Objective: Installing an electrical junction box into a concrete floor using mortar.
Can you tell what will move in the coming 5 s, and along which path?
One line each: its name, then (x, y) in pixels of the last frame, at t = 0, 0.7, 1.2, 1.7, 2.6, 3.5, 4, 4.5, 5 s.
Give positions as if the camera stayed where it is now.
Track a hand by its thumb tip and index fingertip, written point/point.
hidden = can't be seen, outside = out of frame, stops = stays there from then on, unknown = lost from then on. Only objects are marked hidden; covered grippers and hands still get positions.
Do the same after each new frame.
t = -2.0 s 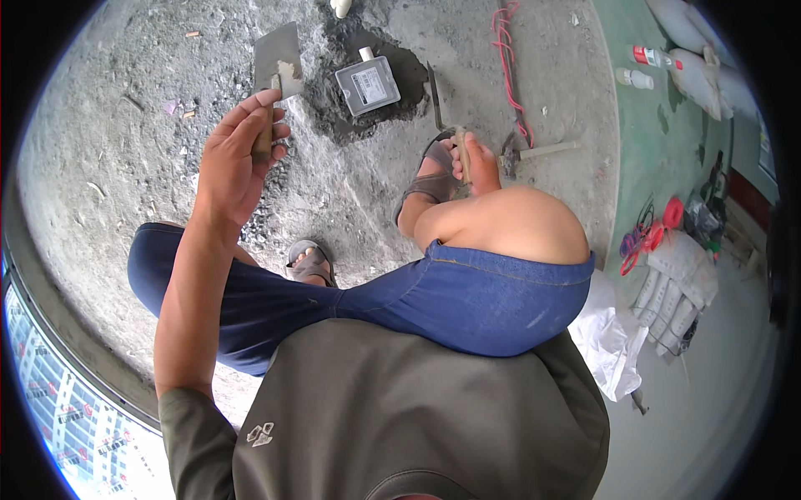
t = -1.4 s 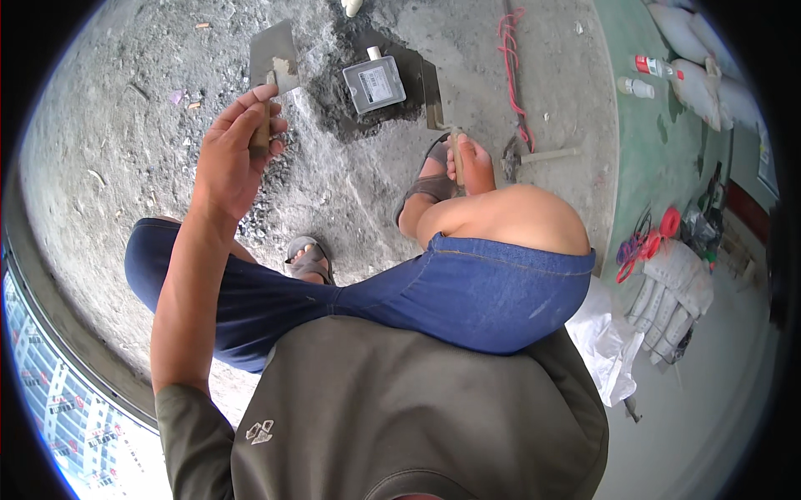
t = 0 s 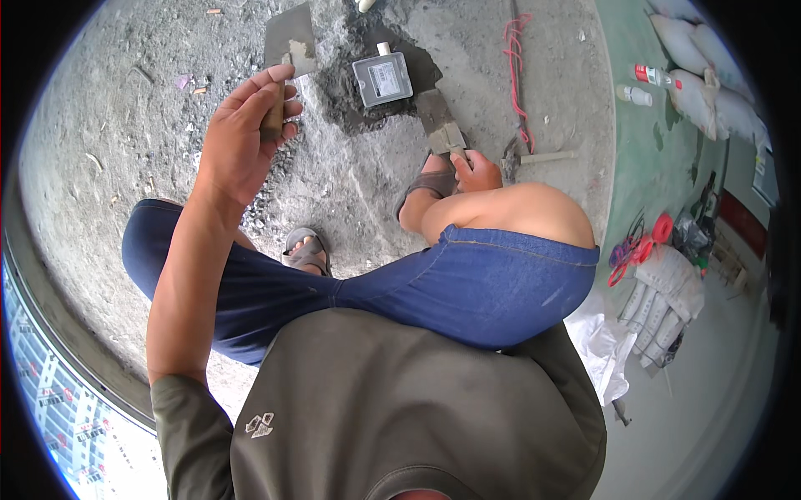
wide-blade trowel with dark wooden handle: (284, 67) (268, 19) (267, 22) hidden hidden hidden hidden hidden hidden
long narrow trowel with light wooden handle: (447, 137) (365, 146) (348, 116) (356, 120) (355, 128) (355, 139) (354, 145) (356, 137) (362, 142)
left hand: (274, 84)/(291, 71) outside outside outside outside outside outside outside outside
right hand: (452, 160)/(457, 166) (380, 154)/(388, 162) (348, 128)/(364, 129) (367, 136)/(375, 141) (359, 148)/(375, 149) (356, 164)/(369, 166) (358, 166)/(370, 171) (360, 155)/(369, 163) (359, 161)/(377, 163)

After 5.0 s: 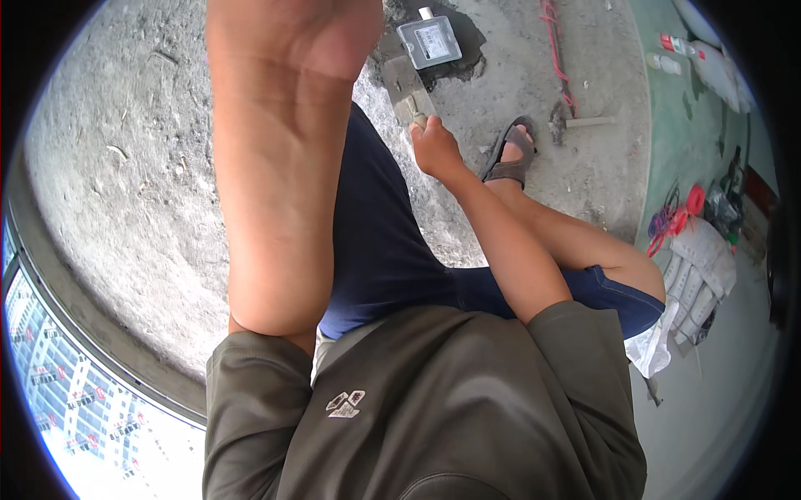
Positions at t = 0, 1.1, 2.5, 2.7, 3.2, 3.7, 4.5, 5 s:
long narrow trowel with light wooden handle: (412, 105) (382, 60) (415, 115) (406, 100) (421, 120) (429, 127) (483, 105) (469, 95)
right hand: (411, 123)/(428, 126) (379, 73)/(381, 87) (416, 138)/(429, 140) (408, 122)/(421, 124) (423, 141)/(436, 141) (431, 150)/(443, 151) (510, 122)/(515, 107) (497, 104)/(494, 89)

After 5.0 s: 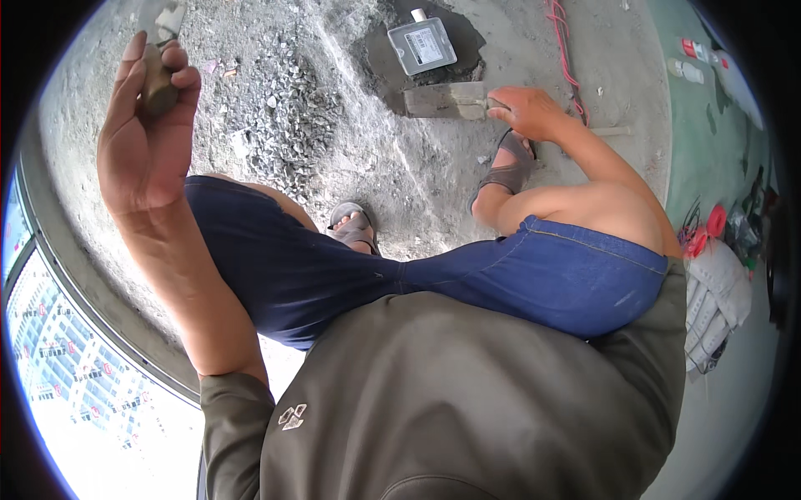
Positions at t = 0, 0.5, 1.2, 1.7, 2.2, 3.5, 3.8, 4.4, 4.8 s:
wide-blade trowel with dark wooden handle: (163, 49) (137, 78) (141, 73) (151, 63) (164, 52) hidden (161, 59) stops
long narrow trowel with light wooden handle: (466, 101) (488, 85) (495, 93) (484, 121) (467, 119) (463, 123) (459, 121) (479, 123) (460, 117)
left hand: (137, 74)/(153, 36) (114, 110)/(124, 74) (118, 104)/(130, 71) (128, 92)/(140, 62) (140, 76)/(155, 50) unknown
right hand: (494, 111)/(493, 95) (513, 94)/(514, 82) (523, 103)/(525, 89) (501, 145)/(503, 145) (471, 139)/(483, 149) (470, 152)/(489, 148) (470, 150)/(485, 146) (489, 148)/(507, 146) (477, 139)/(486, 129)

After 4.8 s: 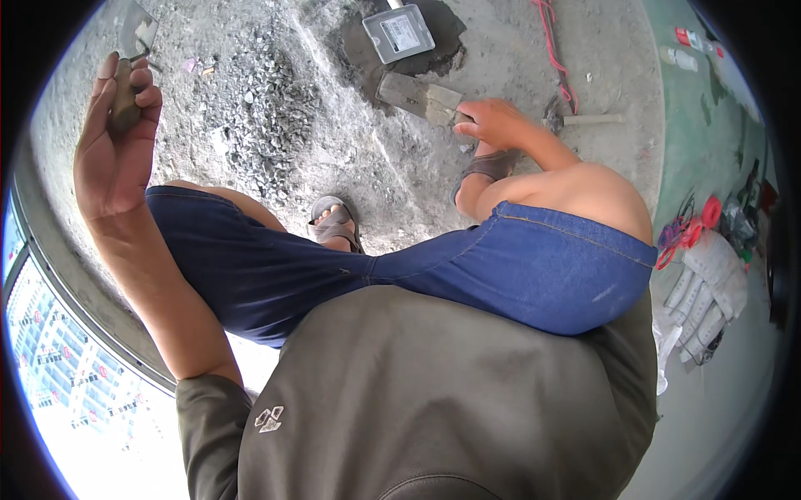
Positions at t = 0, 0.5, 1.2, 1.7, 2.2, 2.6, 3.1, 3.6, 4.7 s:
wide-blade trowel with dark wooden handle: (131, 60) (129, 64) (143, 49) (146, 45) (146, 44) (142, 49) (139, 66) (156, 47) (165, 52)
long narrow trowel with light wooden handle: (441, 105) (479, 79) (463, 108) (459, 103) (472, 83) (471, 108) (458, 59) (469, 103) (488, 119)
left hand: (108, 90)/(126, 58) (101, 99)/(118, 67) (115, 78)/(134, 49) (119, 73)/(138, 45) (119, 73)/(139, 45) (114, 80)/(133, 51) (111, 96)/(126, 69) (133, 71)/(151, 44) (137, 33)/(148, 11)
right hand: (459, 128)/(468, 117) (502, 94)/(505, 84) (468, 135)/(474, 129) (466, 131)/(472, 131) (470, 107)/(485, 112) (474, 127)/(489, 130) (461, 77)/(473, 73) (470, 127)/(482, 122) (508, 136)/(511, 135)

